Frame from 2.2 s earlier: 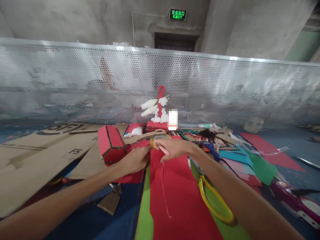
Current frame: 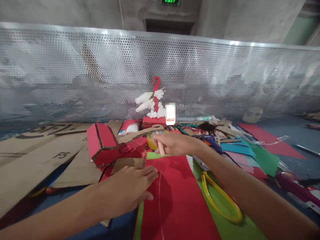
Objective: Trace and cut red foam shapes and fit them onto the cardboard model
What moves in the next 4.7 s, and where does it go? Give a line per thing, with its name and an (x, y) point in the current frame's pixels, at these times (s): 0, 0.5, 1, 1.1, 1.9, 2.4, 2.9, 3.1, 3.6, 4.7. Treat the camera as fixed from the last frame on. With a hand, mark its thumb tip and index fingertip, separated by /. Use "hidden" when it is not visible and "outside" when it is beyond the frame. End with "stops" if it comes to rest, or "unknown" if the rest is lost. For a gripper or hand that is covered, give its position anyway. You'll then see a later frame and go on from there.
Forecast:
pink marker pen: (161, 146) (171, 156) (176, 158) (174, 159) (173, 159) stops
right hand: (163, 149)/(161, 149) (162, 157)/(160, 157) (165, 163)/(167, 167) (165, 166)/(166, 168) (167, 166)/(166, 169) (166, 163)/(167, 167) (165, 163)/(166, 166) stops

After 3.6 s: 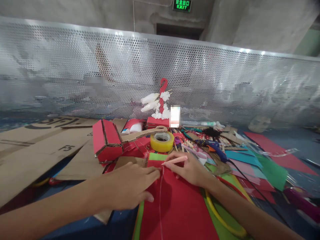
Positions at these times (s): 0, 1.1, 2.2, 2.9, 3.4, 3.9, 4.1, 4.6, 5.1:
pink marker pen: (175, 161) (175, 161) (172, 162) (171, 162) (170, 162) (168, 163) (167, 164) stops
left hand: (154, 197)/(158, 181) (152, 197)/(158, 184) (150, 197)/(158, 184) (147, 197)/(159, 185) (145, 208)/(160, 187) (145, 207)/(160, 187) (145, 207)/(160, 186) (142, 210)/(161, 184) (145, 212)/(160, 187)
right hand: (167, 164)/(167, 168) (166, 164)/(166, 167) (166, 164)/(162, 167) (165, 165)/(160, 167) (164, 164)/(159, 167) (163, 165)/(155, 167) (162, 167)/(155, 167) (160, 169)/(153, 169) (160, 169)/(153, 169)

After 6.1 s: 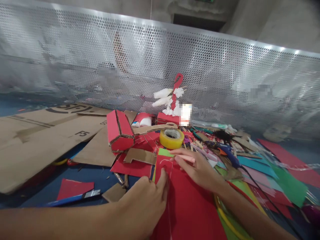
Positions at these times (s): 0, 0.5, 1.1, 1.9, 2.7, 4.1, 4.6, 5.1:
pink marker pen: (185, 158) (183, 165) (182, 166) (182, 165) (184, 160) (174, 162) stops
left hand: (160, 208)/(164, 189) (156, 203)/(164, 187) (159, 212)/(166, 191) outside/(160, 215) outside/(164, 222) stops
right hand: (176, 159)/(168, 154) (176, 165)/(166, 161) (176, 166)/(166, 162) (176, 166)/(168, 163) (176, 161)/(166, 158) (168, 165)/(164, 168) (167, 165)/(163, 169) (167, 166)/(162, 170)

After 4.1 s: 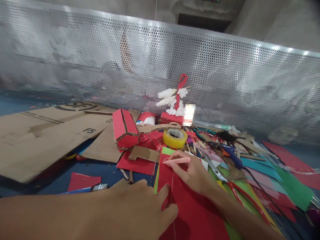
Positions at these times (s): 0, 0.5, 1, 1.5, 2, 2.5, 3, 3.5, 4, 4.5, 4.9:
pink marker pen: (178, 161) (177, 161) (177, 162) (177, 163) (178, 162) (177, 163) (178, 163) (178, 164) (179, 166) (179, 167) (188, 159)
left hand: (156, 235)/(168, 216) (156, 236)/(167, 216) (155, 235)/(168, 216) (156, 236)/(167, 217) (157, 237)/(167, 217) (157, 236)/(167, 216) (159, 236)/(168, 217) (154, 239)/(168, 221) outside/(169, 221) outside/(165, 220) outside/(167, 219)
right hand: (172, 162)/(168, 166) (171, 163)/(167, 167) (171, 164)/(166, 167) (171, 165)/(166, 171) (172, 163)/(167, 167) (171, 166)/(164, 172) (173, 168)/(164, 172) (174, 168)/(168, 175) (175, 171)/(168, 176) (175, 174)/(170, 179) (181, 162)/(174, 167)

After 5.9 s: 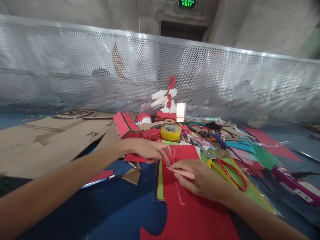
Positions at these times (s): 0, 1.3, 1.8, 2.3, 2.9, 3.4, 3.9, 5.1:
pink marker pen: (182, 173) (182, 169) (183, 169) (184, 174) (185, 177) (187, 180) (199, 149) (173, 141)
right hand: (179, 176)/(170, 171) (178, 172)/(173, 173) (179, 173)/(175, 175) (181, 177)/(175, 180) (182, 184)/(176, 186) (185, 189)/(177, 190) (193, 150)/(185, 147) (172, 149)/(171, 144)

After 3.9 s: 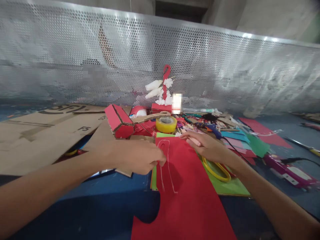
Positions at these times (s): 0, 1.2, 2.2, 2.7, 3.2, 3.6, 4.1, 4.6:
pink marker pen: (193, 140) (168, 133) (167, 126) (167, 119) (166, 119) (177, 113) (178, 155) (177, 155)
large red foam sheet: (182, 187) (183, 183) (181, 174) (179, 166) (178, 163) stops
left hand: (153, 163)/(161, 168) (151, 164)/(157, 171) (154, 157)/(162, 158) (163, 154)/(164, 151) (166, 158)/(165, 147) (165, 158)/(164, 148) (162, 157)/(162, 150) (162, 154)/(161, 150)
right hand: (187, 141)/(180, 138) (166, 141)/(165, 136) (165, 135)/(166, 130) (166, 128)/(166, 123) (165, 126)/(165, 122) (175, 124)/(175, 114) (173, 160)/(168, 162) (172, 160)/(166, 160)

